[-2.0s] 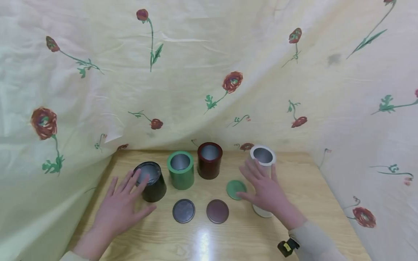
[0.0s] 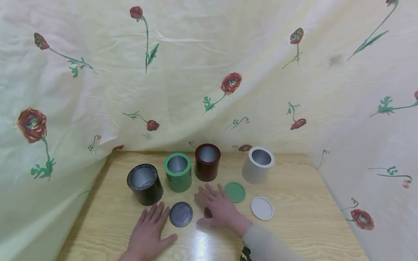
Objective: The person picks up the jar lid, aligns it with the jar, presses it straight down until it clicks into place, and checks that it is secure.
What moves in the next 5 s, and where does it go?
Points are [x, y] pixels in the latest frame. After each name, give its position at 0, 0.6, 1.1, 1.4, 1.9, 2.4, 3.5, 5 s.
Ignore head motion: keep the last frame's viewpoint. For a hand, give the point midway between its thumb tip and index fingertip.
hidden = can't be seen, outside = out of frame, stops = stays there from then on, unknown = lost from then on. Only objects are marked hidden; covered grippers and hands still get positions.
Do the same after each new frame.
black round jar lid: [181, 215] [181, 215] [181, 215] [182, 215] [182, 216] [183, 215] [190, 202] [154, 176]
left hand: [180, 221] [182, 219] [182, 218] [182, 218] [183, 218] [184, 218] [190, 203] [153, 179]
right hand: [203, 208] [199, 212] [195, 213] [195, 212] [195, 214] [196, 213] [204, 201] [170, 174]

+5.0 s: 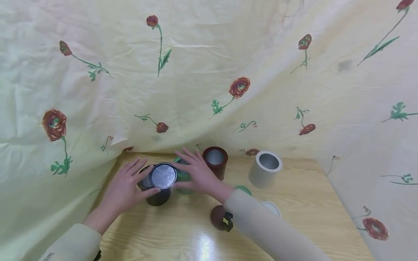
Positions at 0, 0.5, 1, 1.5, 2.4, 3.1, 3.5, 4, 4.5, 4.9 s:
black round jar lid: [163, 176] [153, 172] [147, 170] [148, 172] [148, 175] [149, 178] [149, 178] [150, 178] [150, 178] [150, 182]
left hand: [162, 179] [151, 175] [146, 173] unknown
right hand: [179, 175] [168, 170] unknown

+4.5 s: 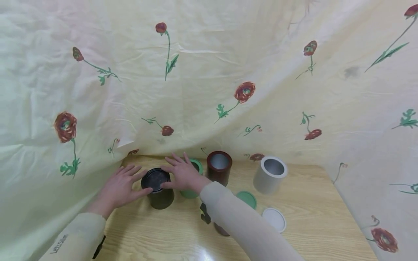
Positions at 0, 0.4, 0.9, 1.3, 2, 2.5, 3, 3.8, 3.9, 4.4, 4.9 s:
left hand: [156, 180] [158, 182] [158, 182] [158, 181] [159, 182] [160, 182] [159, 182] [179, 174] [183, 174] [207, 175] [219, 178]

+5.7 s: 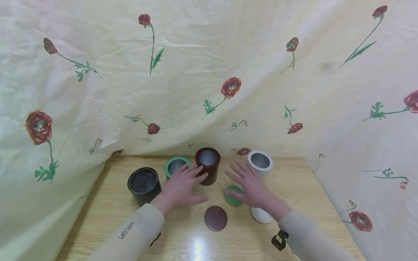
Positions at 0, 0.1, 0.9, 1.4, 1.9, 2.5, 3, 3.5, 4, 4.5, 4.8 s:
dark red round jar lid: [216, 218] [216, 218] [216, 218] [216, 218] [216, 218] [216, 218] [216, 218] [216, 216] [217, 215] [221, 208] [223, 201]
left hand: [214, 186] [214, 187] [217, 202] [216, 207] [214, 212] [215, 217] [216, 217] [217, 217] [218, 215] [221, 208] [223, 201]
right hand: [233, 182] [234, 183] [235, 193] [234, 198] [234, 204] [231, 214] [230, 216] [228, 217] [229, 215] [233, 207] [235, 201]

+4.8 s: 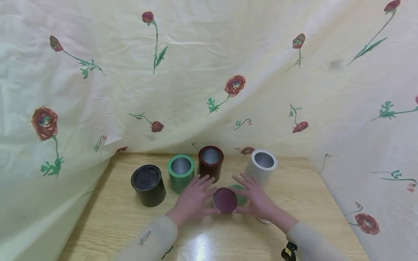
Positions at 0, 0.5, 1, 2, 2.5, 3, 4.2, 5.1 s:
dark red round jar lid: [225, 200] [223, 186] [218, 176] [213, 162] [212, 158] stops
left hand: [226, 200] [223, 186] [218, 176] [213, 163] [212, 158] stops
right hand: [237, 201] [237, 186] [232, 176] [226, 162] [225, 157] [225, 155] [224, 154] [222, 153]

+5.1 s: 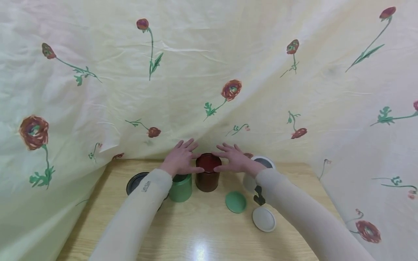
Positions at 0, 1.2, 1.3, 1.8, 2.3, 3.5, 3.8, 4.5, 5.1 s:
right hand: [220, 161] [220, 162] [220, 162] [222, 162] [221, 162] [223, 160] [227, 161] [238, 174] [242, 188]

